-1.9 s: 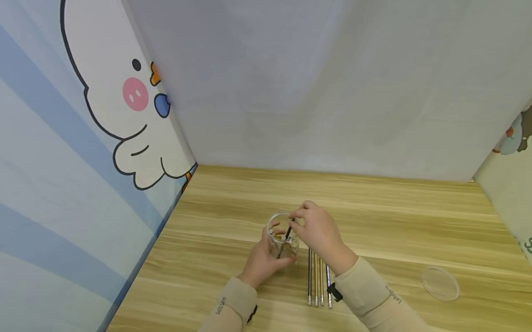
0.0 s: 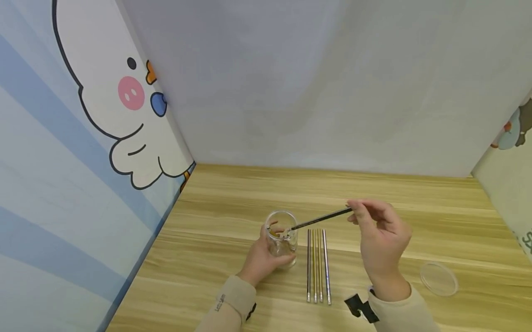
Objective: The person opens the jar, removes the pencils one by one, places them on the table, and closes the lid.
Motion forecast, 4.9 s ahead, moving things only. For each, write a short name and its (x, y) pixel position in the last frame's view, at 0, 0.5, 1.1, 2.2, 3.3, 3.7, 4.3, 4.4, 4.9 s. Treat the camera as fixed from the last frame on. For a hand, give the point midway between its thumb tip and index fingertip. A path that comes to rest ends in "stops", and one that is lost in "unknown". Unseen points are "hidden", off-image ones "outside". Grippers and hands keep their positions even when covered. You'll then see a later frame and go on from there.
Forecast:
black pencil: (322, 219) (358, 237) hidden (343, 260) (336, 265) (336, 266) (333, 279) stops
right hand: (345, 199) (370, 206) (341, 230) (334, 239) (324, 243) (324, 242) (323, 237) (320, 237) (310, 233)

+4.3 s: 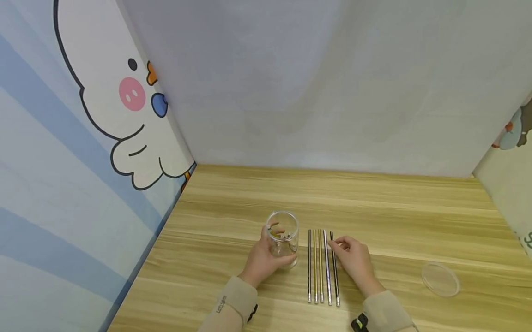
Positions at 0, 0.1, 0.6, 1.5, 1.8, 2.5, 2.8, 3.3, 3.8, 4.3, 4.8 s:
black pencil: hidden hidden hidden hidden hidden (285, 242) (285, 239) (297, 226) (319, 212) (344, 207) (357, 222)
right hand: (324, 238) (321, 237) (310, 234) (288, 229) (284, 230) (284, 232) (286, 228) (307, 208) (341, 194) (367, 185) (366, 185)

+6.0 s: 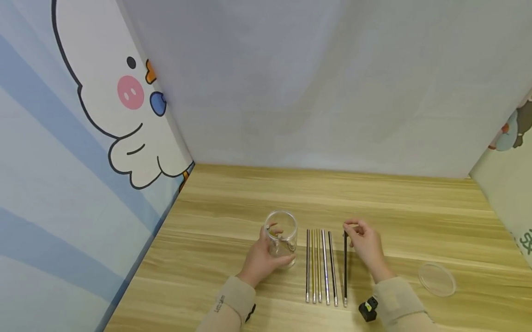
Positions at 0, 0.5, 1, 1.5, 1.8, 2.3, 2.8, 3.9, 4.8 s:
right hand: (337, 220) (331, 225) (328, 227) (328, 228) (327, 228) (328, 228) (330, 227) (329, 236) (313, 233)

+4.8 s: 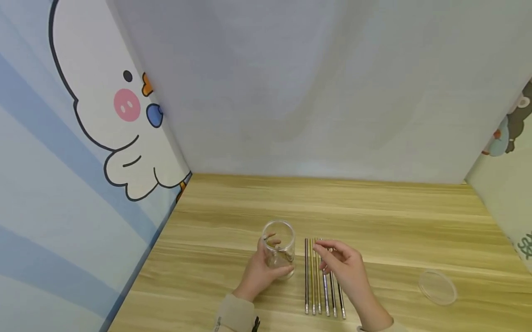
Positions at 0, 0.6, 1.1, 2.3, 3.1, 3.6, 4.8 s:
red pencil: hidden hidden hidden (276, 253) (287, 241) (297, 230) (352, 246)
right hand: (310, 241) (285, 235) (278, 241) (272, 243) (284, 223) (305, 211) (353, 211)

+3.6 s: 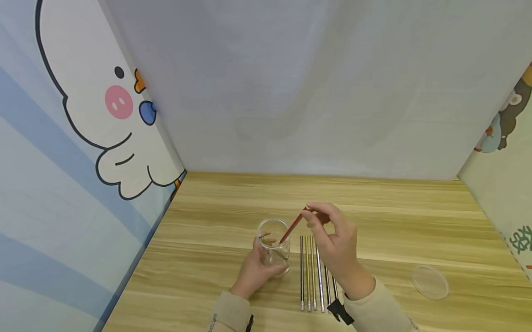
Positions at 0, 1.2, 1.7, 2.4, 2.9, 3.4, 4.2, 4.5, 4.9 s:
red pencil: (292, 228) (344, 243) (349, 256) (345, 269) (342, 270) stops
right hand: (300, 208) (348, 208) (344, 219) (333, 227) (329, 227) (327, 231) (325, 233) (326, 233) (326, 229)

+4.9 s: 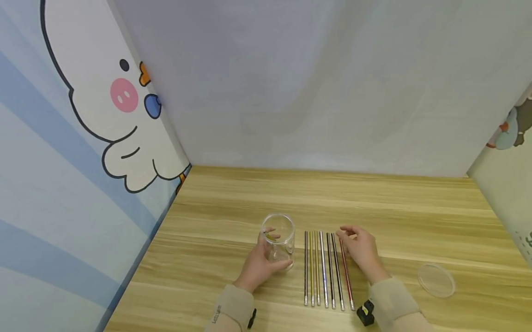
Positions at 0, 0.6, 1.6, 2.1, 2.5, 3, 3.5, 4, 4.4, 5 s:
dark pencil: hidden hidden hidden hidden (270, 245) (272, 250) (276, 247) (289, 232) (302, 226) (332, 222)
right hand: (331, 225) (314, 224) (261, 233) (262, 231) (263, 232) (266, 234) (275, 226) (296, 213) (319, 206) (355, 198)

